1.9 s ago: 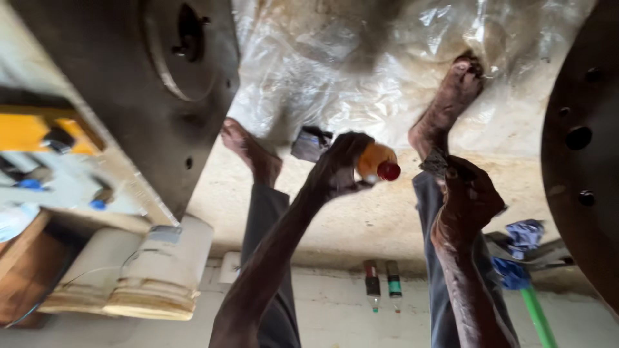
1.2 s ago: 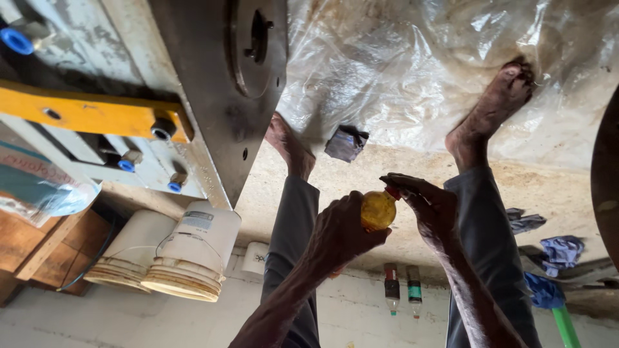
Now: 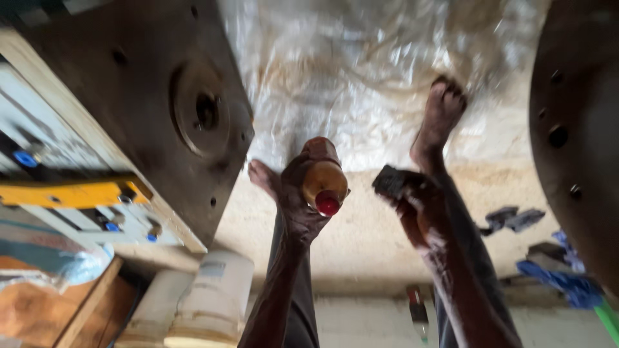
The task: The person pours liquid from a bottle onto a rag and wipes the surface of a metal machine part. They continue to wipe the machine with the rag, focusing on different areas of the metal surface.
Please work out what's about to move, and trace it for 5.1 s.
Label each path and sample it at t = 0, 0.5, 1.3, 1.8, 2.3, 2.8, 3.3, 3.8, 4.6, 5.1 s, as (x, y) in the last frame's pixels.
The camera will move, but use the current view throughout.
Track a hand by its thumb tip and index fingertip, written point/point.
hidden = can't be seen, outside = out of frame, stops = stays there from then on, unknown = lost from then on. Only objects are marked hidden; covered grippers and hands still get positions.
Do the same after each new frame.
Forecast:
plastic bottle of amber oil with red cap: (323, 178) outside hidden hidden hidden hidden hidden hidden hidden hidden
small dark oily rag: (389, 182) (392, 179) (389, 175) (355, 160) (142, 56) (102, 55) (130, 114) (157, 32) (192, 6) (219, 77)
left hand: (336, 188)/(290, 161) outside (364, 118)/(346, 85) unknown
right hand: (404, 185)/(401, 175) (406, 183)/(406, 173) (405, 176)/(399, 172) (364, 167)/(364, 157) (180, 97)/(174, 74) (131, 125)/(121, 71) (146, 117)/(142, 72) (156, 77)/(159, 36) (172, 45)/(183, 22) (216, 69)/(217, 49)

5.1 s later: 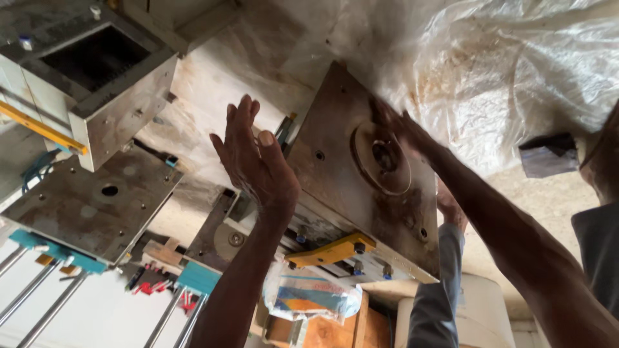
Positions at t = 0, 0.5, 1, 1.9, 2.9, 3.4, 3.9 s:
small dark oily rag: (379, 108) (337, 137) (329, 83) (387, 227) (388, 214) (375, 204) (415, 222)
left hand: (264, 130)/(245, 96) (265, 127)/(246, 93) (262, 130)/(249, 93) (250, 135)/(232, 94) (254, 124)/(236, 91) (257, 117)/(241, 84) (244, 123)/(234, 90)
right hand: (374, 103)/(367, 87) (350, 146)/(340, 113) (328, 125)/(324, 94) (392, 237)/(377, 205) (401, 244)/(392, 209) (405, 239)/(396, 205) (424, 243)/(419, 216)

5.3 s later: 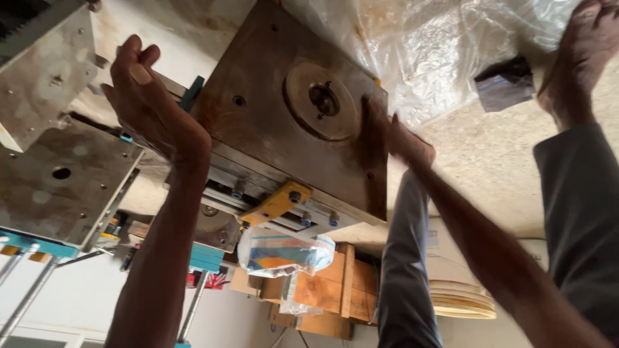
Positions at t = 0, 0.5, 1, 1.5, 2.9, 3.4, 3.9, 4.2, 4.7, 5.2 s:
small dark oily rag: (372, 108) (376, 89) (367, 123) (345, 152) (359, 80) (352, 76) (331, 68) (343, 72) (342, 99) (340, 114)
left hand: (136, 76)/(136, 39) (142, 75)/(141, 42) (146, 75)/(142, 42) (151, 74)/(145, 42) (139, 85)/(146, 56) (158, 84)/(151, 53) (159, 75)/(156, 46) (163, 71)/(159, 44) (168, 66)/(159, 36) (165, 60)/(158, 34)
right hand: (372, 144)/(370, 120) (373, 111)/(374, 87) (366, 138)/(366, 108) (360, 173)/(360, 139) (355, 90)/(352, 67) (347, 81)/(339, 56) (345, 67)/(328, 58) (359, 69)/(327, 60) (362, 118)/(354, 91) (357, 141)/(353, 99)

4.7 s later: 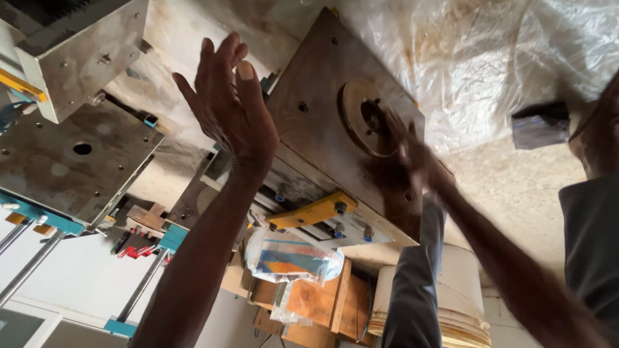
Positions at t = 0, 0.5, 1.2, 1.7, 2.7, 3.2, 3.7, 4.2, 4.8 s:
small dark oily rag: (386, 118) (384, 133) (380, 160) (374, 137) (353, 77) (404, 131) (362, 107) (369, 138) (308, 77)
left hand: (245, 66)/(236, 36) (242, 61)/(234, 34) (247, 61)/(233, 32) (249, 64)/(232, 34) (250, 65)/(234, 37) (258, 59)/(234, 26) (227, 68)/(193, 11) (244, 170)/(221, 140) (224, 111)/(190, 91)
right hand: (404, 139)/(397, 112) (401, 162)/(397, 119) (393, 187)/(384, 164) (384, 156)/(383, 129) (347, 92)/(344, 83) (411, 148)/(406, 132) (393, 151)/(381, 122) (384, 141)/(354, 110) (353, 126)/(321, 97)

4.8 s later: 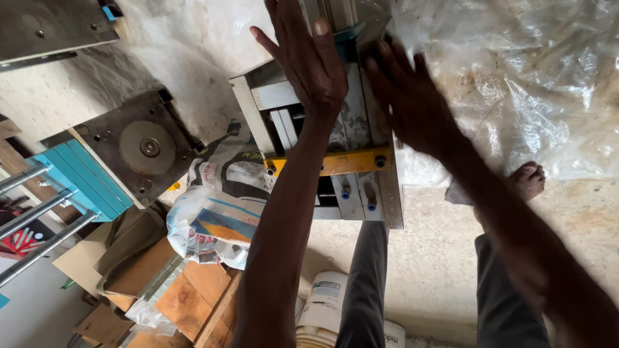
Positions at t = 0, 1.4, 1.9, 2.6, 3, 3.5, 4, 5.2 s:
small dark oily rag: (375, 56) (384, 51) (386, 25) (372, 50) (387, 46) (406, 96) (467, 184) (258, 40)
left hand: (317, 29)/outside (318, 28)/outside (335, 28)/(308, 1) (330, 27)/outside (322, 25)/outside (335, 18)/outside (301, 130)/(284, 106) (374, 217)/(375, 208)
right hand: (383, 116)/(377, 77) (389, 42)/(374, 44) (385, 10)/(368, 19) (388, 62)/(373, 47) (399, 58)/(390, 35) (411, 109)/(407, 89) (462, 190)/(461, 179) (271, 40)/(256, 39)

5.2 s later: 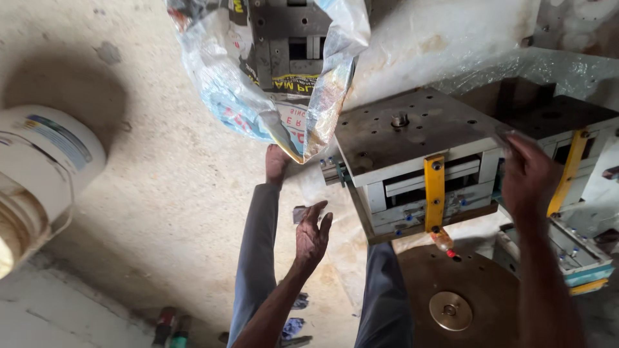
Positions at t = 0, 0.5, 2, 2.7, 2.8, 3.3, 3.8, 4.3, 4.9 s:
small dark oily rag: (503, 138) (411, 155) (488, 140) (400, 173) (395, 176) (392, 178) (388, 180) (384, 181) (382, 154)
left hand: (330, 213)/(325, 203) (329, 195)/(324, 186) (357, 200)/(349, 193) (347, 177)/(345, 170) (347, 178)/(345, 170) (343, 178)/(341, 170) (345, 179)/(343, 171) (362, 206)/(354, 196) (327, 205)/(324, 197)
right hand: (503, 153)/(505, 137) (418, 190)/(416, 161) (495, 150)/(478, 128) (427, 180)/(406, 165) (408, 183)/(390, 174) (396, 136)/(387, 131) (397, 154)/(393, 136) (382, 170)/(376, 156) (399, 161)/(385, 155)

